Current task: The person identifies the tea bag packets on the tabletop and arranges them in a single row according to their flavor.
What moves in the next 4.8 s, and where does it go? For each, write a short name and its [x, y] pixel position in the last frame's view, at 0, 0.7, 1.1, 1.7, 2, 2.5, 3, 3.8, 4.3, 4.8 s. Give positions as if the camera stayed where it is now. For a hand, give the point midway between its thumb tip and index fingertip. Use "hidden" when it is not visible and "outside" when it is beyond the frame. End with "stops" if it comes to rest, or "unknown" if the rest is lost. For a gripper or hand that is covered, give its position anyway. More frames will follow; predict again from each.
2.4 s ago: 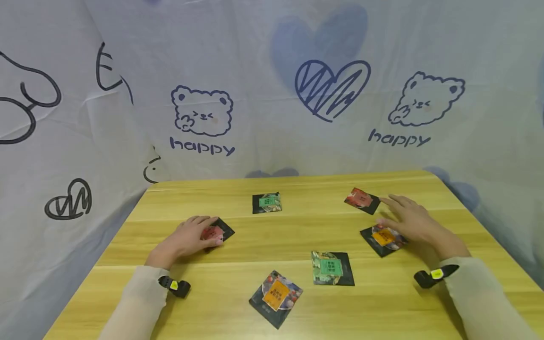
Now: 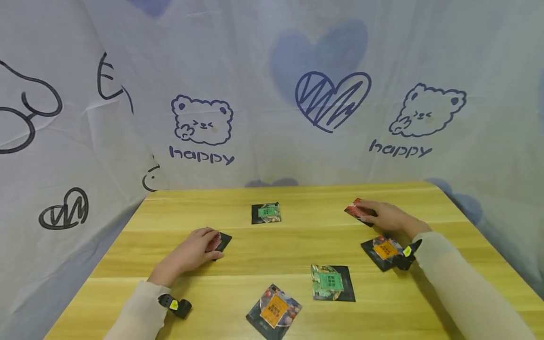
red and black tea bag packet: [362, 212] [365, 214] [365, 216] [365, 216] [365, 217] [366, 219] [363, 222] [360, 229] [354, 231] [345, 235]
right hand: [352, 209] [353, 209] [355, 210] [353, 213] [351, 214] [350, 215] [349, 217] [346, 222] [340, 226] [333, 231]

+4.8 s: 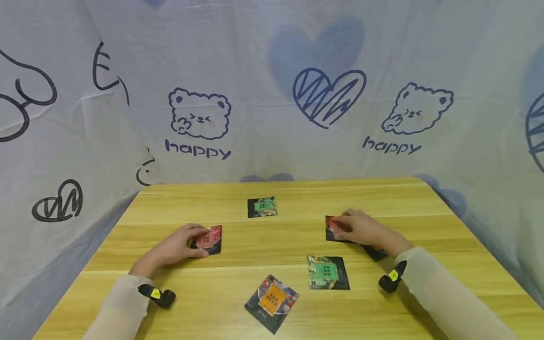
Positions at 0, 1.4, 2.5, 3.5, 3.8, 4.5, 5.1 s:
red and black tea bag packet: [340, 229] [314, 234] [289, 240] [264, 245] [258, 245] [246, 243] [241, 242]
right hand: [328, 224] [304, 231] [279, 237] [255, 240] [249, 240] [238, 240] [233, 239]

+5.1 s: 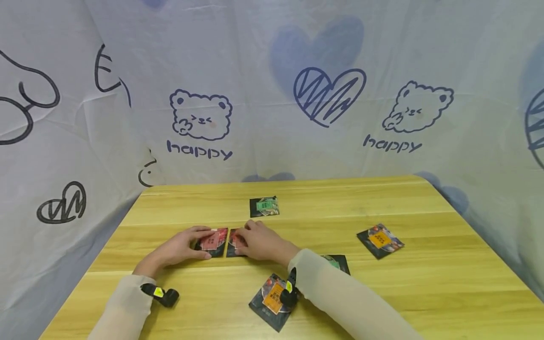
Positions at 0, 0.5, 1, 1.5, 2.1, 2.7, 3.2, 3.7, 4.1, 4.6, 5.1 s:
green and black tea bag packet: [264, 207] [264, 207] [264, 207] [264, 207] [264, 208] [265, 208] [268, 209] [270, 210] [272, 212] [274, 215] [275, 218]
right hand: [235, 238] [233, 237] [235, 234] [242, 213] [250, 203] [255, 203] [260, 205] [261, 208] [262, 209] [264, 212] [266, 214]

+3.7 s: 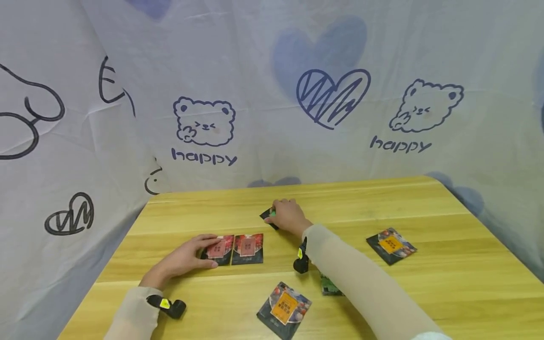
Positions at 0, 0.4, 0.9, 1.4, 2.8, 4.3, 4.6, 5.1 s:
green and black tea bag packet: [275, 215] [277, 217] [280, 221] [281, 223] [284, 233] [279, 245] stops
right hand: [267, 213] [268, 214] [270, 217] [272, 219] [273, 233] [269, 245] stops

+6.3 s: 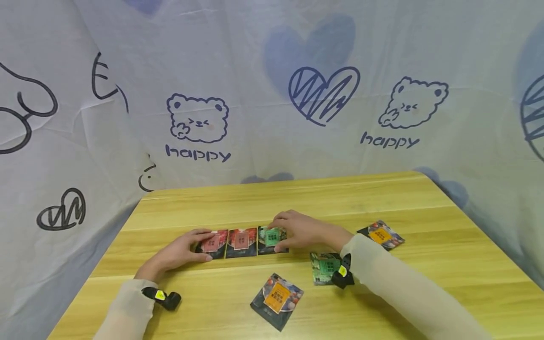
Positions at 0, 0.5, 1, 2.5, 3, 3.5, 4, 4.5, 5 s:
right hand: [269, 235] [286, 233] [303, 244] [317, 270] stops

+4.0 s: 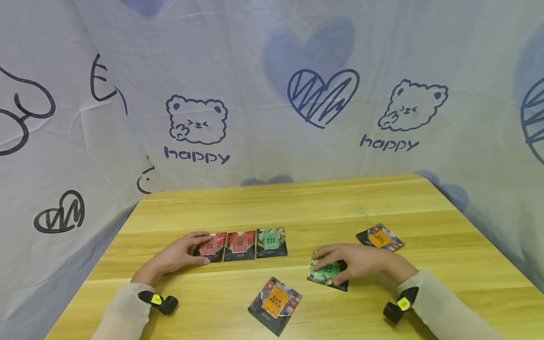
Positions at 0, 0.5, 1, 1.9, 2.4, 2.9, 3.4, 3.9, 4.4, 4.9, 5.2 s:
green and black tea bag packet: [328, 270] [328, 271] [329, 270] [330, 267] [330, 264] [327, 258] [321, 252] [312, 247] [306, 242] stops
right hand: [317, 270] [318, 269] [317, 270] [316, 266] [313, 262] [309, 255] [304, 247] [297, 241] [292, 236] stops

